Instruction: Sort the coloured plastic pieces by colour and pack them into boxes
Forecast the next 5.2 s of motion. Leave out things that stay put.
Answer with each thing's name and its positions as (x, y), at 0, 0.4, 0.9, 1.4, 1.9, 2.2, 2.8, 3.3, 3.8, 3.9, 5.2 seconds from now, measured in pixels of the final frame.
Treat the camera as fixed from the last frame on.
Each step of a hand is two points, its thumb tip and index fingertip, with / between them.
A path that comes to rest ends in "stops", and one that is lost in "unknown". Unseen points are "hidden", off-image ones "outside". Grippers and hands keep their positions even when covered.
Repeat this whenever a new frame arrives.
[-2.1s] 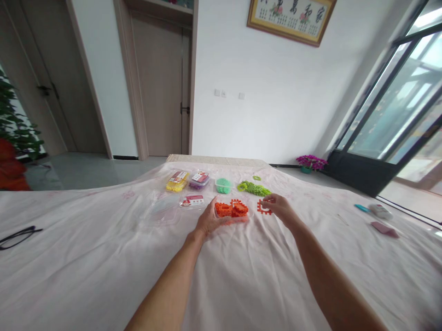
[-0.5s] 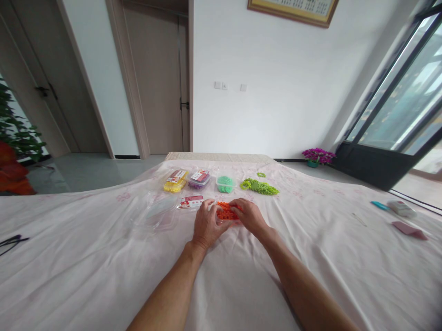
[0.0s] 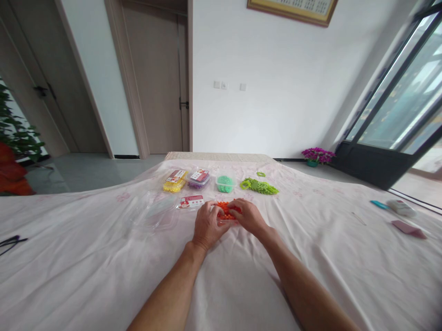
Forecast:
clear box of orange pieces: (227, 214) (227, 214) (227, 214) (227, 214) (227, 214) (227, 214) (227, 214) (227, 214) (227, 214) (238, 217) (236, 217)
clear lid with red label: (191, 202) (191, 202) (191, 202) (191, 202) (191, 202) (191, 205) (214, 193) (227, 207) (231, 206) (236, 207) (236, 209)
left hand: (232, 223)/(223, 215) (233, 223)/(226, 208) (232, 225)/(228, 211) (224, 214)/(221, 201) (203, 213)/(204, 207) (202, 212)/(202, 212) (220, 203)/(218, 204) (237, 217)/(240, 207) (214, 199)/(212, 194) (219, 202)/(216, 197) (221, 208)/(217, 206)
right hand: (232, 210)/(227, 212) (235, 206)/(229, 205) (244, 205)/(238, 203) (256, 199)/(251, 198) (258, 200)/(250, 202) (259, 200)/(251, 203) (260, 200)/(251, 202) (248, 206)/(246, 196) (248, 205)/(247, 196) (252, 203)/(249, 195) unknown

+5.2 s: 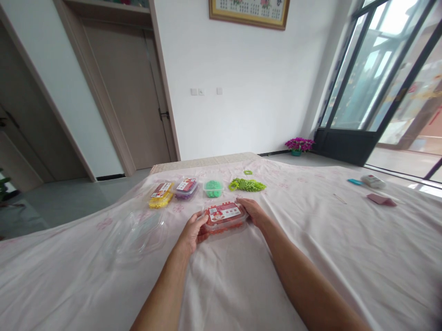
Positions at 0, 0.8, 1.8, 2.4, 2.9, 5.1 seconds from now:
clear box of orange pieces: (224, 222) (223, 220) (179, 222) stops
clear lid with red label: (224, 213) (223, 212) (179, 215) stops
clear plastic box: (144, 237) (144, 237) (177, 221) (193, 213) (224, 235) (227, 231)

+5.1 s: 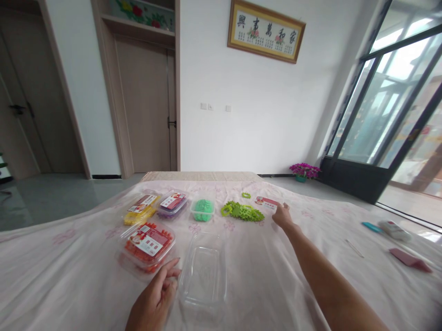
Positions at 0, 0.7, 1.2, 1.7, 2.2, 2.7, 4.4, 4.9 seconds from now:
clear plastic box: (204, 275) (204, 275) (204, 275) (204, 275) (204, 275) (204, 275) hidden (166, 257)
clear lid with red and white label: (267, 203) (259, 194) (253, 192) (241, 201) (238, 220) (254, 217) (261, 236) (242, 238)
pile of green gear pieces: (242, 212) (242, 212) (242, 212) (242, 212) (240, 241) (240, 243) (240, 243) (238, 291)
left hand: (171, 282)/(175, 263) (176, 287)/(183, 277) (175, 286)/(182, 276) (174, 285)/(183, 274) (170, 278)/(178, 271) (172, 251)/(179, 236) unknown
right hand: (275, 216)/(274, 205) (268, 201)/(264, 200) (266, 195)/(264, 195) (253, 204)/(251, 207) (261, 223)/(257, 226) (278, 227)/(271, 228) (277, 242)/(280, 235) (205, 260)/(205, 239)

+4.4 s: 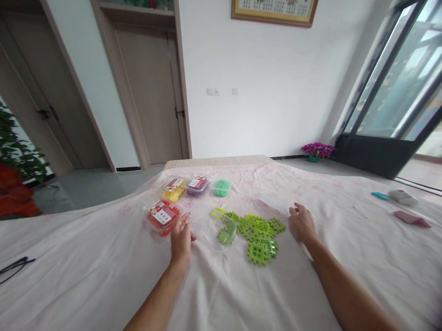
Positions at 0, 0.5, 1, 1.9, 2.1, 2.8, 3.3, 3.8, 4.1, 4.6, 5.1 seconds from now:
clear plastic box: hidden (205, 219) (205, 216) (216, 220) stops
clear lid with red and white label: (276, 204) (262, 203) stops
green toothed ring piece: hidden hidden hidden hidden hidden (229, 205) (209, 224) stops
green gear piece: (226, 236) (226, 236) (226, 236) (226, 236) (226, 236) (226, 236) (226, 236) (242, 231) (243, 229) (233, 209) (225, 218)
pile of green gear pieces: (258, 234) (260, 241) (273, 232) (269, 244) stops
right hand: (290, 208)/(293, 203) (234, 220)/(231, 208) (227, 225)/(228, 221) (246, 217)/(248, 207) (243, 218)/(244, 210) (233, 210)/(234, 200) (243, 210)/(240, 208) (243, 244)/(241, 227) (244, 238)/(239, 227) (233, 217)/(226, 204) (250, 218)/(246, 207)

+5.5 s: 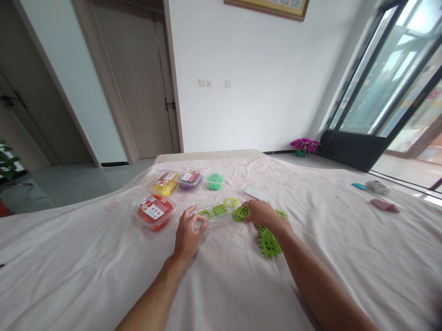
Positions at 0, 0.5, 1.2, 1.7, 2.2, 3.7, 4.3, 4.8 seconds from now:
green gear piece: (242, 213) (240, 196) (216, 215) hidden hidden hidden hidden hidden
green toothed piece: hidden (241, 216) (241, 216) (242, 214) (239, 195) hidden hidden hidden
green square frame piece: hidden hidden hidden (239, 217) (239, 217) (245, 201) (223, 214) hidden
left hand: (206, 221)/(204, 221) (206, 221)/(203, 211) (209, 224)/(207, 215) (204, 221)/(203, 218) (207, 223)/(206, 221) (205, 222)/(204, 220) (212, 227)/(211, 224) (203, 220)/(202, 218)
right hand: (247, 219)/(242, 208) (242, 204)/(242, 191) (239, 201)/(236, 193) (249, 221)/(241, 209) (238, 204)/(235, 189) (246, 211)/(246, 201) (226, 213)/(221, 203) (243, 208)/(234, 200)

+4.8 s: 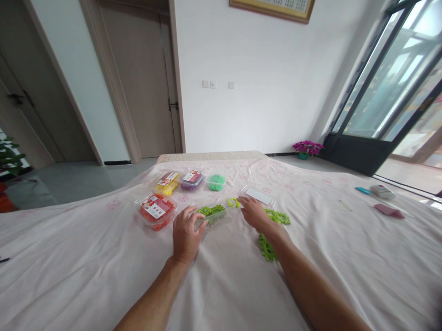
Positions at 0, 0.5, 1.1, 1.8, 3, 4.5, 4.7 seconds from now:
clear plastic box: (213, 215) (213, 215) (213, 215) (213, 215) (213, 215) (220, 216) (224, 216)
lime square frame piece: (233, 202) (240, 211) (235, 197) (229, 212) (229, 212) hidden hidden
pile of green gear pieces: (272, 232) (272, 232) (272, 232) (272, 232) (264, 217) (258, 221) (258, 221)
left hand: (204, 221)/(203, 218) (204, 221)/(203, 219) (208, 224)/(207, 223) (208, 224)/(208, 222) (264, 251)/(267, 235) (218, 224)/(208, 201) (217, 223)/(208, 202)
right hand: (244, 209)/(236, 201) (240, 214)/(238, 203) (236, 204)/(235, 190) (269, 208)/(269, 202) (263, 215)/(261, 210) (225, 212)/(223, 202) (243, 201)/(240, 194)

